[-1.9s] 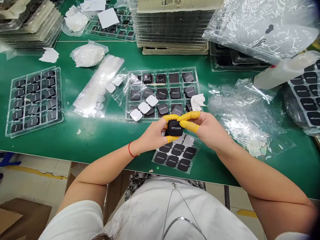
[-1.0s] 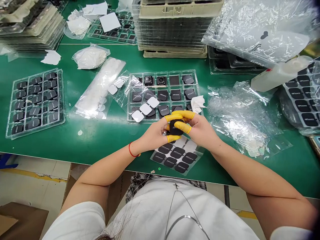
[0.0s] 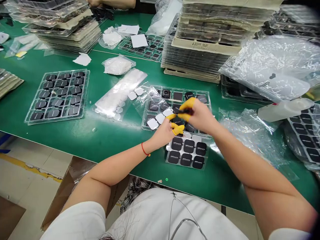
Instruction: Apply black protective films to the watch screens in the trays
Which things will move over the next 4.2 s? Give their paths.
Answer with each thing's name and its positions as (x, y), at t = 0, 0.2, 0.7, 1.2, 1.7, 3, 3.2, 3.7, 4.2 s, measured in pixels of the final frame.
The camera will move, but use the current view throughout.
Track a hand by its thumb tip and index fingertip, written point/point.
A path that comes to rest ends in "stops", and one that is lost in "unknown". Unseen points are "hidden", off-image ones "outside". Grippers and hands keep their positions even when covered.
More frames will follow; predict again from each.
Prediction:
black square smartwatch body: (178, 110) (184, 138) (189, 139) (189, 137) (189, 138) (189, 134) (188, 135) (188, 138) (189, 138)
clear sheet of black protective films: (187, 151) (186, 165) (194, 166) (194, 162) (189, 167) (195, 163) (193, 161) (194, 163) (195, 159)
small white wiping cloth: (209, 123) (209, 123) (209, 123) (207, 122) (186, 144) (196, 124) stops
left hand: (184, 128)/(180, 119) (193, 144)/(190, 128) (194, 148)/(191, 132) (194, 146)/(190, 131) (193, 152)/(194, 136) (189, 134)/(188, 128) (196, 144)/(189, 129) (195, 148)/(189, 128) (194, 147)/(188, 129)
right hand: (180, 115)/(178, 112) (190, 141)/(181, 138) (200, 135)/(196, 137) (208, 120)/(205, 119) (189, 142)/(182, 144) (192, 133)/(193, 142) (192, 134)/(191, 142) (193, 135)/(190, 142) (189, 139)/(186, 136)

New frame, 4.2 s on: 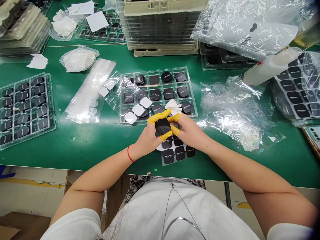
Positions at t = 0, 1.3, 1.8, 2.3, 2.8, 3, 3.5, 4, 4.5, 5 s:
black square smartwatch body: (162, 127) (169, 131) (169, 130) (168, 130) (170, 132) (171, 132) (153, 118) (157, 82) (155, 81) (154, 80)
black square smartwatch body: (140, 80) (140, 80) (140, 80) (140, 80) (140, 80) (140, 80) (140, 80) (140, 80) (139, 80) (157, 117)
clear sheet of black protective films: (176, 145) (172, 154) (172, 154) (172, 154) (170, 157) (171, 158) (164, 144) (166, 138) (164, 138) (171, 144)
left hand: (171, 135)/(163, 116) (173, 140)/(174, 121) (173, 140)/(174, 122) (173, 139)/(173, 121) (175, 142)/(176, 124) (176, 143)/(176, 126) (159, 115)/(160, 112) (150, 109)/(156, 111) (158, 118)/(158, 111) (167, 124)/(158, 104)
right hand: (169, 126)/(166, 123) (172, 125)/(171, 124) (171, 126)/(171, 126) (174, 126)/(170, 126) (164, 131)/(167, 130) (168, 120)/(175, 132) (151, 111)/(149, 117) (158, 78)/(157, 80) (140, 82)/(139, 81) (157, 115)/(152, 112)

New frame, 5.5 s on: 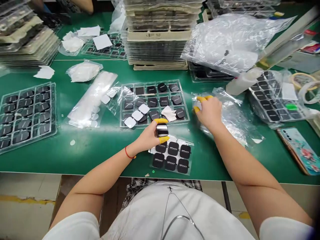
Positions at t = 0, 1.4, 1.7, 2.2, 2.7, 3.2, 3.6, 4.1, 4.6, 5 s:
black square smartwatch body: (162, 130) (147, 115) (146, 114) (147, 114) (147, 114) (163, 129) (162, 130) (163, 128) (143, 85) (141, 87)
clear sheet of black protective films: (172, 155) (164, 131) (163, 126) (164, 128) (163, 131) (164, 150) (164, 151) (164, 151) (163, 144) (162, 146)
left hand: (168, 137)/(167, 123) (155, 123)/(148, 105) (156, 122)/(148, 105) (155, 117)/(150, 108) (158, 120)/(152, 109) (166, 137)/(166, 122) (166, 137)/(166, 122) (164, 137)/(166, 123) (158, 125)/(157, 115) (159, 129)/(161, 119)
right hand: (190, 103)/(190, 101) (172, 112)/(172, 111) (175, 114)/(175, 112) (180, 108)/(178, 105) (180, 111)/(180, 110) (164, 123)/(163, 124) (164, 123)/(163, 125) (160, 131)/(159, 118) (144, 82)/(143, 82) (129, 94)/(129, 89)

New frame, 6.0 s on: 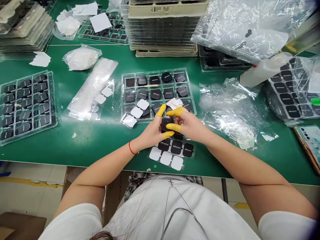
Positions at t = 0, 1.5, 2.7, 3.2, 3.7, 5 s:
black square smartwatch body: (167, 124) (176, 120) (162, 122) (162, 122) (155, 112) (151, 110)
clear sheet of black protective films: (171, 149) (169, 150) (166, 146) (164, 147) (167, 130) (167, 130)
small white wiping cloth: (174, 104) (174, 104) (163, 116) (159, 129) (170, 109) (170, 109)
left hand: (174, 133)/(168, 107) (172, 134)/(176, 115) (169, 131)/(168, 115) (169, 132)/(168, 115) (165, 123)/(158, 103) (163, 116)/(156, 105)
right hand: (168, 125)/(165, 117) (186, 123)/(177, 119) (163, 121)/(160, 121) (162, 124)/(160, 124) (172, 118)/(168, 116) (179, 111)/(177, 111)

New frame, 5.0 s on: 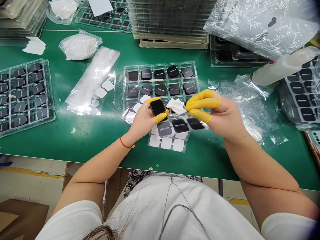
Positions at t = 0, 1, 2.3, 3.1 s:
black square smartwatch body: (158, 107) (170, 121) (131, 73) (130, 75)
clear sheet of black protective films: (173, 130) (170, 150) (164, 154) (144, 131)
small white wiping cloth: (177, 106) (177, 106) (177, 106) (225, 76)
left hand: (170, 115)/(162, 101) (175, 131)/(173, 113) (171, 133)/(176, 122) (146, 98)/(141, 95)
right hand: (189, 110)/(185, 110) (175, 118)/(173, 118) (131, 67)/(129, 68) (221, 83)/(219, 78)

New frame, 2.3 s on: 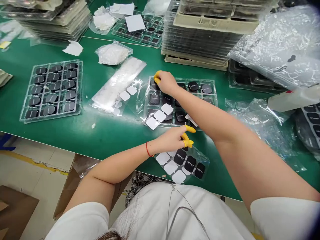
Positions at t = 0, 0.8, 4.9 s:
clear sheet of black protective films: (181, 163) (161, 137) (137, 141)
small white wiping cloth: (191, 119) (246, 97) hidden
left hand: (191, 143)/(195, 133) (170, 107)/(163, 103) (157, 111)/(161, 105)
right hand: (157, 77)/(155, 77) (243, 103)/(240, 98) unknown

